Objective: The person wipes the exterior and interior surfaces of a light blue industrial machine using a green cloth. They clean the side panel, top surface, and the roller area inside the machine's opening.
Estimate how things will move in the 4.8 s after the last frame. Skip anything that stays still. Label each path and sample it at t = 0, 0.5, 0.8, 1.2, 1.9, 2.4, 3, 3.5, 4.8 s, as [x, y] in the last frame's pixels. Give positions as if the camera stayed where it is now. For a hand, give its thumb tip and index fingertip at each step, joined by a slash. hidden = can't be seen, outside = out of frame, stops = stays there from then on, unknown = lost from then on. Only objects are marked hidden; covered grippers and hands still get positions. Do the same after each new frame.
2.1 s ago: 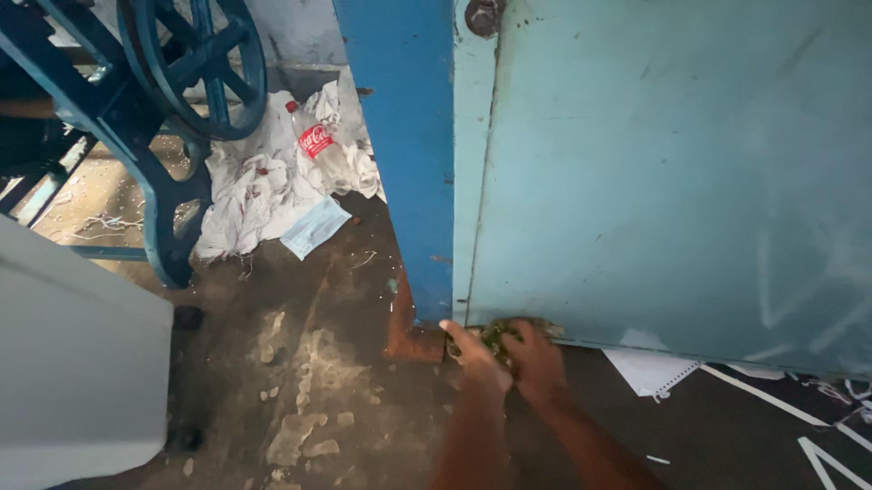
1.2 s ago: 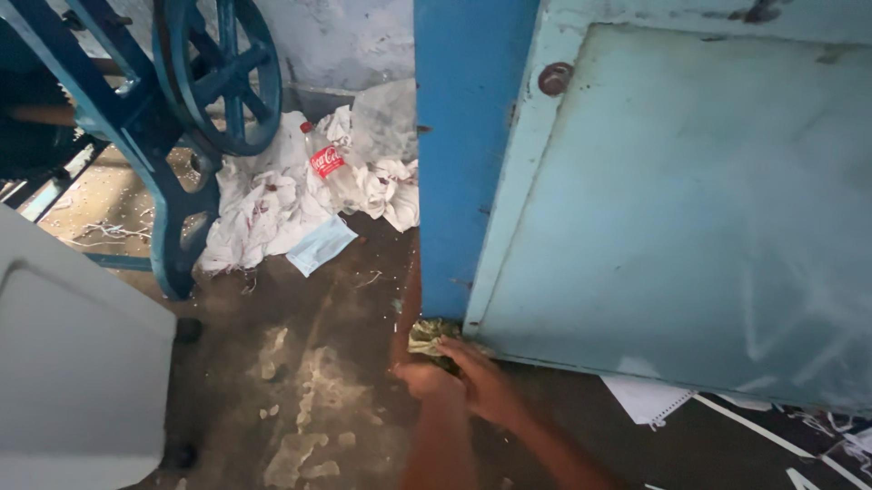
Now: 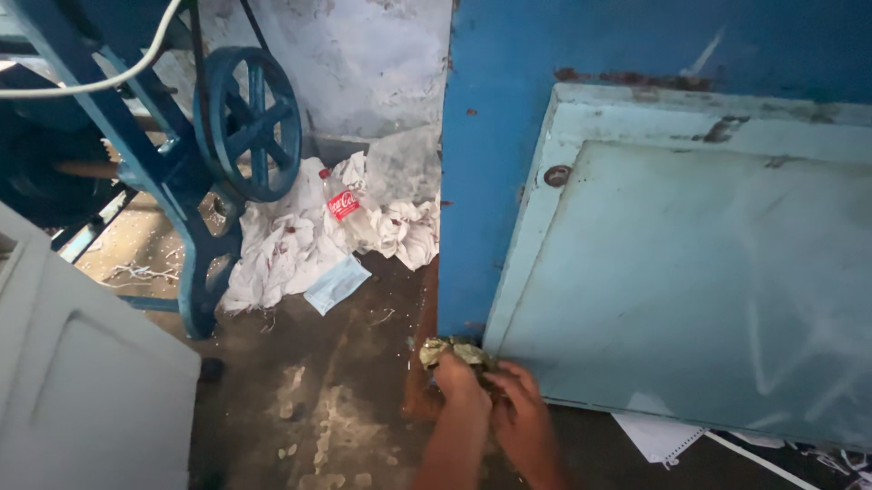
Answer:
green cloth: [458, 355] [465, 359] [474, 352] [481, 337] [515, 312] [489, 294] [462, 297] [454, 279] [514, 29]
left hand: [446, 345]/[460, 341] [443, 351]/[468, 347] [456, 340]/[477, 336] [462, 322]/[481, 316] [517, 303]/[537, 297] [528, 324]/[508, 288] [502, 311]/[519, 319] [499, 308]/[446, 281] [468, 14]/outside
right hand: [503, 399]/[491, 374] [504, 396]/[504, 364] [506, 397]/[512, 369] [511, 382]/[524, 361] [564, 369]/[561, 348] [543, 363]/[549, 343] [522, 355]/[520, 341] [499, 378]/[523, 328] [494, 211]/[504, 151]

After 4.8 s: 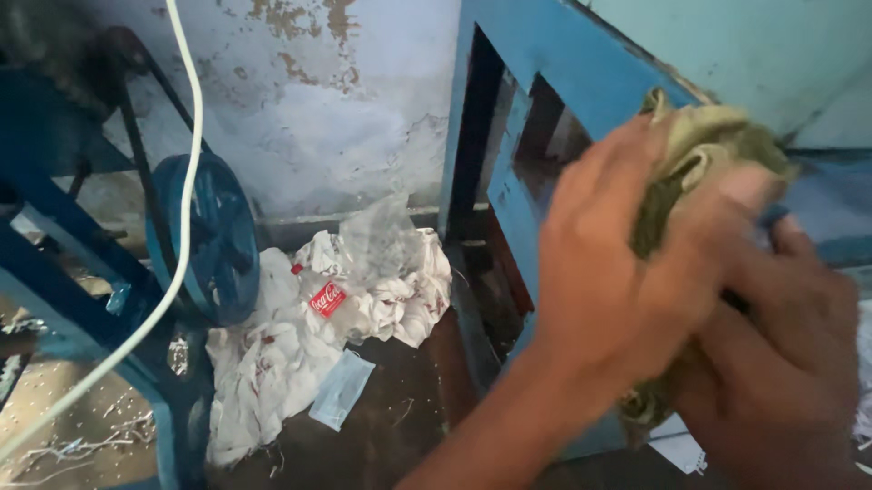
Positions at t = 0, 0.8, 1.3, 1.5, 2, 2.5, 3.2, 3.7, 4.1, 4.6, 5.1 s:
green cloth: [695, 184] [636, 193] [642, 128] [656, 127] [652, 176] [541, 327] [509, 351] [508, 369] [500, 393] [483, 373] [479, 393]
left hand: [716, 204]/[687, 147] [642, 226]/[624, 141] [664, 168]/[607, 86] [668, 170]/[623, 91] [630, 232]/[611, 159] [539, 327]/[524, 273] [510, 359]/[496, 310] [512, 361]/[499, 321] [499, 375]/[490, 348] [503, 409]/[489, 385] [509, 462]/[485, 403]
right hand: [661, 328]/[677, 279] [662, 260]/[670, 222] [646, 310]/[687, 280] [597, 290]/[621, 267] [572, 271]/[589, 258] [596, 293]/[599, 260] [506, 358]/[511, 343] [523, 357]/[523, 348] [516, 349]/[516, 351] [461, 420]/[454, 385] [468, 446]/[461, 404]

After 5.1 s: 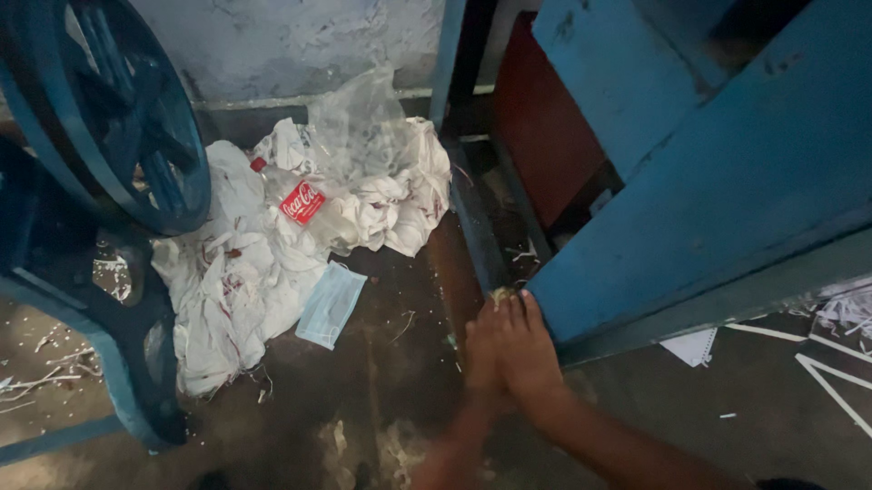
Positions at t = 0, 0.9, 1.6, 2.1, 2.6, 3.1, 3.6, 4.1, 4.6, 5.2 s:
green cloth: [503, 295] [487, 320] [505, 275] [571, 215] [719, 123] [746, 90] [624, 102] [609, 48] outside outside
left hand: [540, 367]/[509, 306] [488, 334]/[494, 322] [514, 308]/[508, 286] [567, 251]/[566, 212] [734, 154]/[685, 69] [748, 66]/[712, 14] [612, 54]/[591, 20] outside outside outside
right hand: [494, 355]/[482, 308] [488, 343]/[488, 318] [499, 326]/[494, 281] [580, 310]/[565, 241] [719, 280]/[715, 200] [837, 258]/[871, 194] [836, 232]/[854, 207] [838, 215]/[865, 186] [801, 226]/[839, 192] [831, 232]/[864, 202]

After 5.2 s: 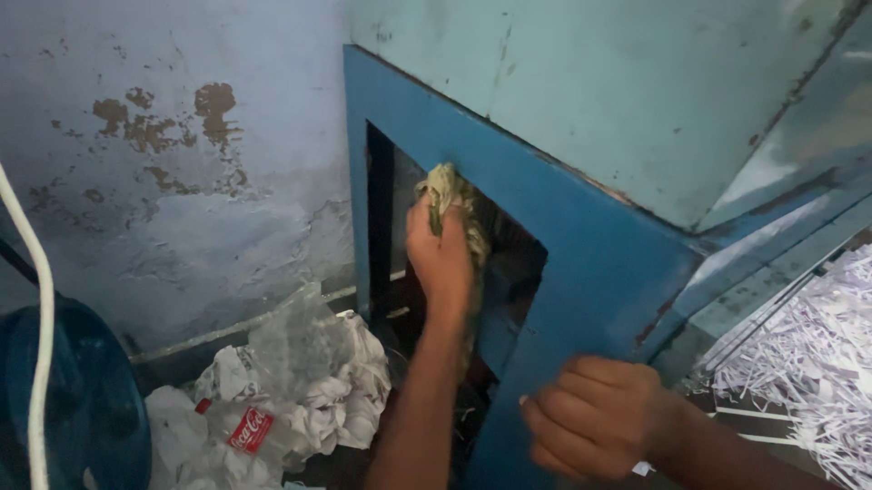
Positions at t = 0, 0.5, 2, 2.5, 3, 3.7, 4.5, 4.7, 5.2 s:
green cloth: [458, 218] [519, 227] [500, 192] [450, 153] [421, 130] [465, 124] [854, 133] [868, 234] outside
left hand: [454, 207]/[443, 188] [531, 248]/[516, 210] [500, 136]/[484, 106] [440, 88]/[426, 64] [402, 60]/[391, 38] [465, 91]/[446, 64] outside/[828, 81] outside/[819, 153] unknown
right hand: [531, 419]/[535, 402] [533, 430]/[544, 412] [545, 457]/[577, 447] [577, 431]/[573, 432] [591, 429]/[588, 425] [536, 439]/[572, 437] outside [721, 476]/[863, 422] outside

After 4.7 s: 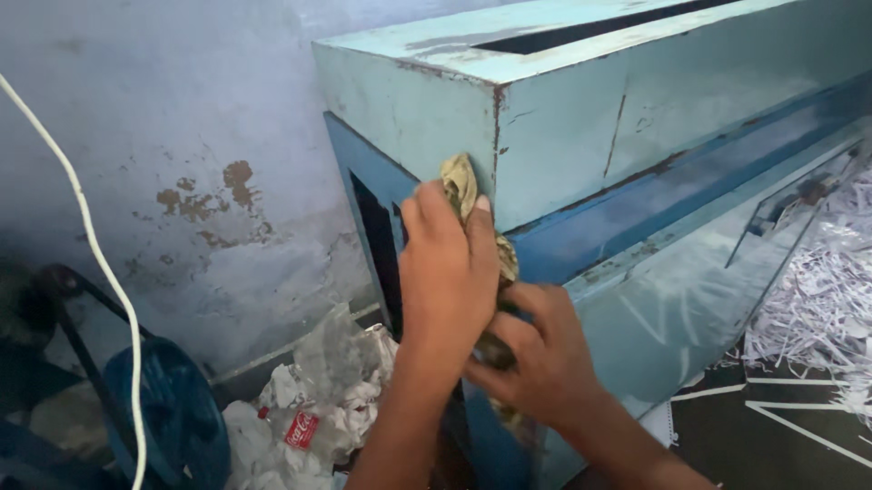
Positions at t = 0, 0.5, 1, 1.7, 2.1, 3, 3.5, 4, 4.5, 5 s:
green cloth: [480, 225] [567, 118] [615, 103] [672, 118] outside outside outside outside outside outside
left hand: [483, 207]/[449, 191] [527, 22]/[502, 34] [576, 55]/[556, 90] [647, 42]/[599, 107] outside/[510, 28] outside outside outside outside outside
right hand: [462, 359]/[486, 314] [590, 127]/[607, 77] [628, 110]/[615, 71] [689, 68]/[661, 77] outside outside outside outside outside outside

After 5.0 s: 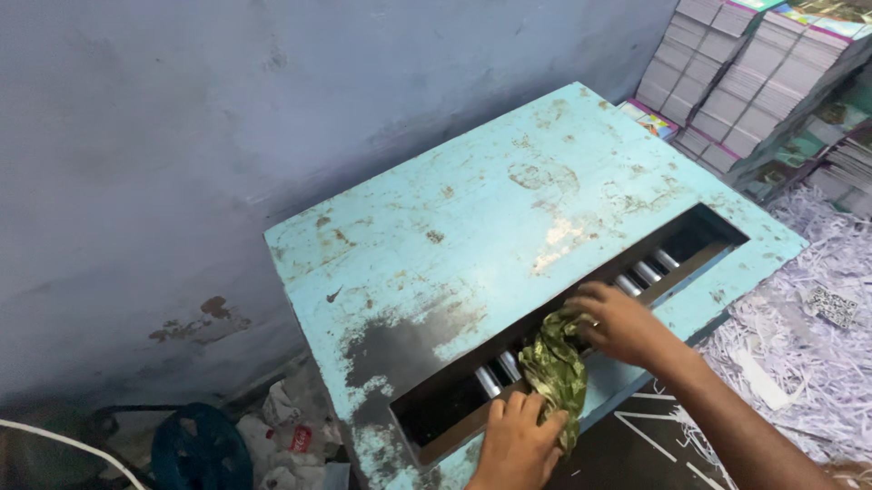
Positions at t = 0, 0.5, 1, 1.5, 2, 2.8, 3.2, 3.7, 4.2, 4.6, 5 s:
green cloth: [555, 370] [544, 373] [541, 378] [508, 372] [532, 333] [531, 319] [534, 312] [530, 309] [552, 294] [563, 285] [590, 261]
left hand: [564, 459]/[563, 416] [506, 376]/[495, 374] [523, 385]/[508, 369] [490, 376]/[478, 358] [522, 351]/[507, 308] [494, 335]/[492, 332] [510, 337]/[521, 340] [519, 321]/[531, 338] [519, 329]/[528, 335] [534, 316]/[541, 321] [566, 278]/[582, 283]
right hand: [576, 330]/[566, 309] [574, 331]/[603, 309] [537, 360]/[566, 348] [513, 351]/[524, 353] [535, 311]/[559, 289] [501, 326]/[525, 292] [518, 322]/[531, 290] [527, 304]/[559, 276] [518, 303]/[544, 281] [536, 293]/[557, 274] [569, 267]/[589, 251]

